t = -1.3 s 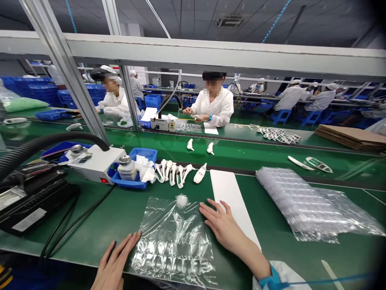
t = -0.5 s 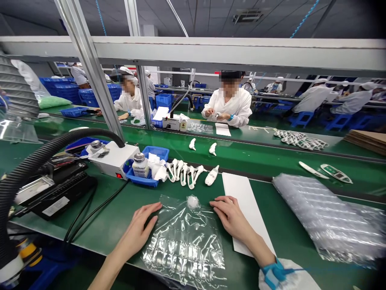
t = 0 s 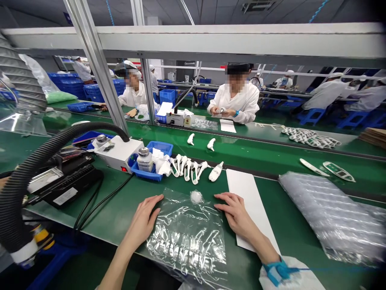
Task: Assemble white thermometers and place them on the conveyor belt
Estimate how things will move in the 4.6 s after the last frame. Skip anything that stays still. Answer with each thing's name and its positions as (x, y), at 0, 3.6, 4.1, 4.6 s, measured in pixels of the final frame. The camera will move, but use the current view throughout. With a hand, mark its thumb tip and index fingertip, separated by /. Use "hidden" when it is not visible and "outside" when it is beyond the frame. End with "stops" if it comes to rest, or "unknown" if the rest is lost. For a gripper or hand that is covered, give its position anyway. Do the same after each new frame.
white thermometer body with green circuit board: (339, 172) (258, 140) hidden (179, 289)
white thermometer front cover: (314, 168) (252, 145) (207, 264) outside
right hand: (227, 208)/(215, 208) (258, 151)/(261, 153) (211, 241)/(212, 244) (205, 254)/(200, 254)

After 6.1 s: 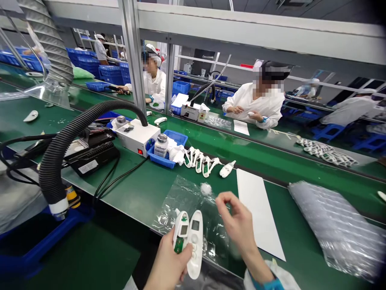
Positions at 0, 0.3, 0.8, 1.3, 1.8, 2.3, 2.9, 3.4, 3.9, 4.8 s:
white thermometer body with green circuit board: (181, 232) (166, 231) (182, 247) (182, 246) (181, 247) (183, 248) (182, 247) (148, 243) (40, 254) (67, 243)
white thermometer front cover: (195, 244) (181, 240) (196, 254) (196, 253) (195, 253) (200, 258) (198, 257) (169, 243) (61, 238) (92, 241)
left hand: (195, 244)/(190, 241) (182, 237)/(177, 240) (196, 250)/(193, 251) (197, 249)/(192, 250) (196, 249)/(191, 249) (198, 256)/(195, 254) (197, 255)/(194, 254) (155, 241)/(160, 235) (35, 240)/(57, 238) (60, 228)/(79, 226)
right hand: (217, 201)/(217, 207) (209, 195)/(207, 197) (215, 242)/(217, 252) (230, 248)/(229, 256) (223, 247)/(220, 257) (211, 234)/(209, 244) (205, 237)/(211, 247) (163, 238)/(160, 238) (66, 214)/(60, 237) (96, 221)/(90, 236)

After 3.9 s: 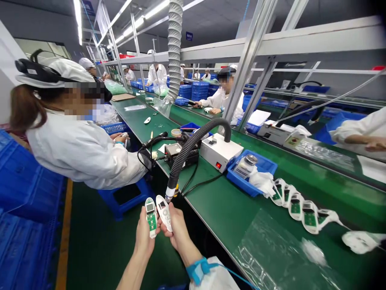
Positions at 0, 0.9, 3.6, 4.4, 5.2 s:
white thermometer body with green circuit board: (151, 217) (165, 219) hidden hidden hidden
white thermometer front cover: (164, 213) (184, 230) hidden hidden hidden
left hand: (150, 205)/(158, 211) (162, 205)/(171, 210) outside outside outside
right hand: (170, 197)/(161, 212) (190, 215)/(179, 224) outside outside outside

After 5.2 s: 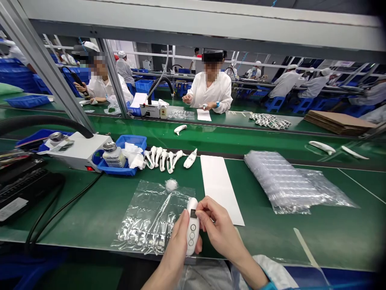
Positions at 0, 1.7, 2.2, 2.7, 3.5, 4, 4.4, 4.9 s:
white thermometer body with green circuit board: (191, 227) (189, 236) (202, 137) (153, 134) stops
white thermometer front cover: (193, 228) (191, 237) (202, 135) (154, 132) stops
white thermometer body with green circuit board: (190, 159) (190, 159) (190, 159) (188, 159) (166, 209) (138, 199) (129, 206) (130, 215)
left hand: (184, 208)/(198, 226) (196, 237)/(192, 225) unknown
right hand: (198, 209)/(198, 218) (187, 212)/(190, 225) (221, 143)/(220, 145) (193, 147)/(194, 148) (177, 196)/(181, 207) (172, 178)/(177, 187) (170, 185)/(170, 189) (177, 194)/(168, 190)

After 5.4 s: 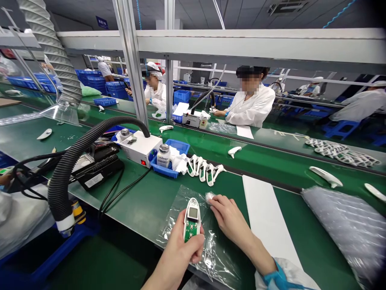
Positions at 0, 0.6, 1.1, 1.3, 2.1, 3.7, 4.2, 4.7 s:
white thermometer body with green circuit board: (192, 221) (198, 223) (200, 225) (200, 225) (200, 230) hidden hidden (167, 199)
white thermometer front cover: (375, 192) (375, 192) (375, 192) (375, 192) (375, 192) (375, 192) (289, 157) (267, 179)
white thermometer body with green circuit board: (326, 176) (326, 176) (326, 176) (326, 176) (326, 176) (229, 178) (225, 178) (225, 178)
left hand: (206, 231)/(200, 219) (209, 236)/(192, 214) (209, 238)/(200, 215) (209, 240)/(199, 216) (208, 239)/(207, 220) unknown
right hand: (215, 206)/(208, 205) (210, 229)/(204, 235) (208, 228)/(208, 234) (210, 229)/(209, 234) (211, 223)/(209, 226) (241, 179)/(234, 173) (284, 164)/(289, 163) unknown

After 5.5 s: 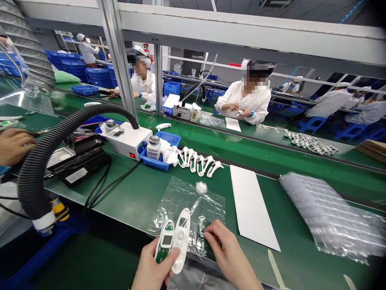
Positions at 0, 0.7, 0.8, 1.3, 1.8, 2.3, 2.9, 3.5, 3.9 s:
white thermometer body with green circuit board: (165, 241) (175, 244) (178, 245) (179, 245) (177, 245) (155, 257) (23, 278) (11, 281) (40, 264)
white thermometer front cover: (181, 239) (196, 240) (201, 241) (201, 241) (198, 241) (153, 255) outside outside outside
left hand: (182, 245)/(178, 250) (192, 247)/(185, 255) (196, 249)/(187, 257) (198, 250)/(188, 258) (197, 250)/(188, 258) (173, 263)/(167, 254) (9, 264)/(45, 256) outside/(37, 257) (30, 249)/(58, 252)
right hand: (207, 230)/(205, 239) (210, 229)/(213, 243) (207, 224)/(209, 237) (203, 221)/(205, 233) (201, 224)/(204, 228) (168, 239)/(172, 235) (56, 235)/(58, 251) (43, 242)/(40, 258) (72, 242)/(69, 257)

